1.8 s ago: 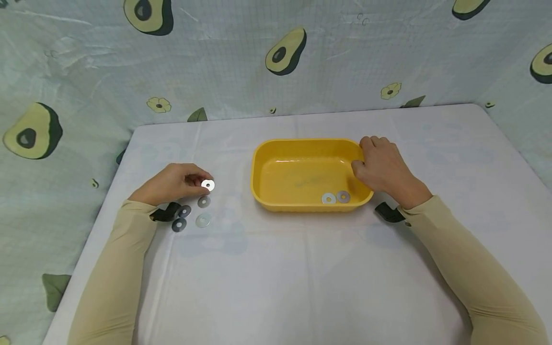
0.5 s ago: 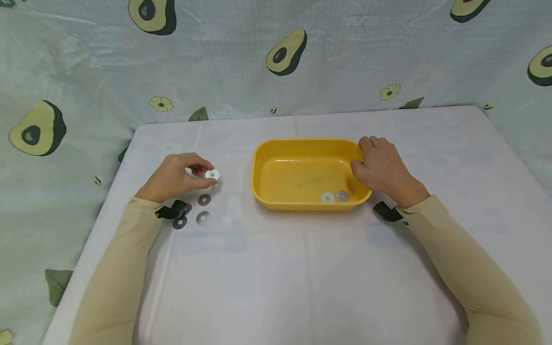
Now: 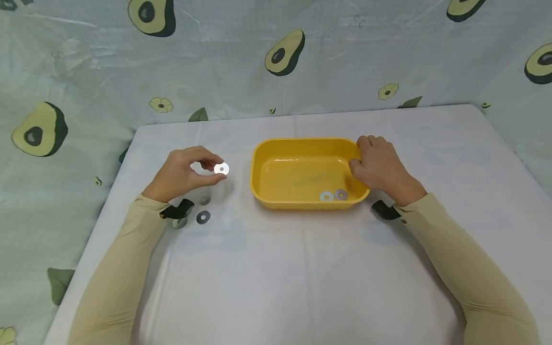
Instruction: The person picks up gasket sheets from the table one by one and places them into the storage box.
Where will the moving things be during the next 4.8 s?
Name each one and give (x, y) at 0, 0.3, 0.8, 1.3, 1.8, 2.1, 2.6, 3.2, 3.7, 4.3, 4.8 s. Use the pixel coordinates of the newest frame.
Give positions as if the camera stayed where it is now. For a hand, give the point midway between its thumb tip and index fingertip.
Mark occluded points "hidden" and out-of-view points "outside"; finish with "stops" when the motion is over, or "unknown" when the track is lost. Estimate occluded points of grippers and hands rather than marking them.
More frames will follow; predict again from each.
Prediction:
round metal washer: (222, 169) (232, 169) (253, 165) (274, 161) (289, 160) (296, 159) (310, 157) (320, 169) (319, 178) (315, 188) (312, 192)
left hand: (219, 173) (230, 173) (250, 170) (271, 165) (287, 165) (295, 163) (309, 161) (318, 172) (318, 180) (315, 191) (311, 195)

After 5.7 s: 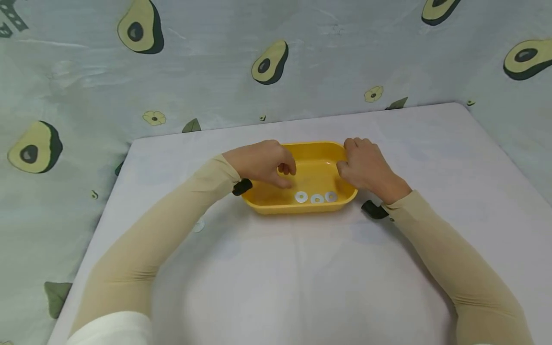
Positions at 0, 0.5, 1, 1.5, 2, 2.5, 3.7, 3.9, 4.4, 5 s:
round metal washer: hidden (196, 207) (196, 207) (196, 207) (196, 207) (197, 206) (199, 194) (200, 195) stops
left hand: (288, 182) (253, 169) (213, 175) (203, 186) (199, 193) (199, 205) (197, 197) (197, 198) (198, 197) (201, 200)

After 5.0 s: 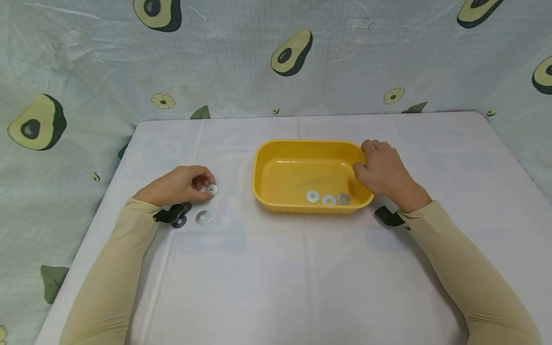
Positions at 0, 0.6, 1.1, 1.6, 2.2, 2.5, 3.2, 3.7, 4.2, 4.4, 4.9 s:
round metal washer: (212, 190) (213, 191) (212, 192) (211, 193) (210, 193) (209, 193) (211, 192) (214, 184) (225, 179) (234, 176) (260, 164)
left hand: (209, 192) (212, 193) (211, 194) (212, 196) (210, 197) (210, 198) (211, 196) (213, 187) (224, 184) (233, 180) (258, 168)

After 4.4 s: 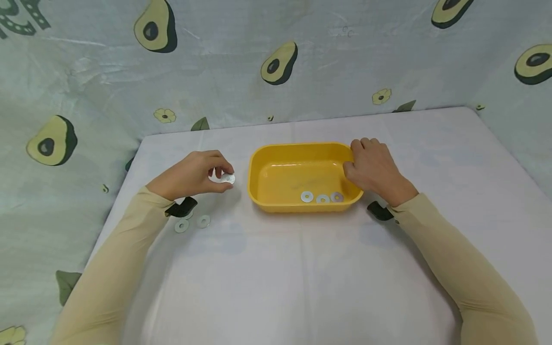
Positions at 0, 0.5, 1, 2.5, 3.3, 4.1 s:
round metal washer: (228, 178) (251, 167) (274, 170) (291, 195) stops
left hand: (228, 183) (250, 171) (274, 173) (292, 199) (293, 200) (267, 181)

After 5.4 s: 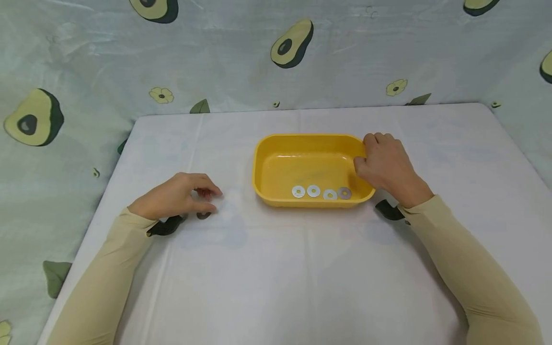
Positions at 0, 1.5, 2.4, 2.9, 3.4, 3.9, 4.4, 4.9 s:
round metal washer: (204, 213) (217, 195) (219, 196) (218, 198) (217, 200) (223, 193) (229, 184) (250, 173)
left hand: (215, 205) (218, 199) (217, 199) (218, 202) (218, 204) (220, 196) (228, 189) (248, 178)

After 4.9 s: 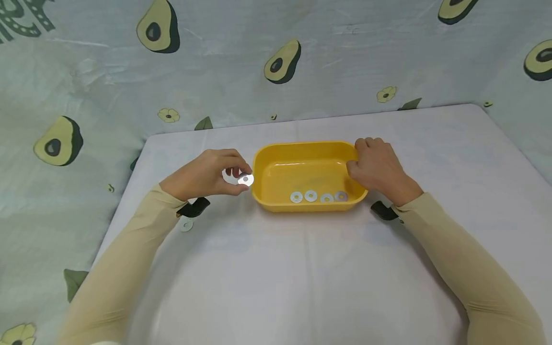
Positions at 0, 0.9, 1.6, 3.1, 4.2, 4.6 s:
round metal washer: (246, 179) (289, 164) (312, 160) (334, 174) (341, 182) (339, 182)
left hand: (245, 184) (288, 168) (311, 164) (335, 177) (340, 181) (337, 173)

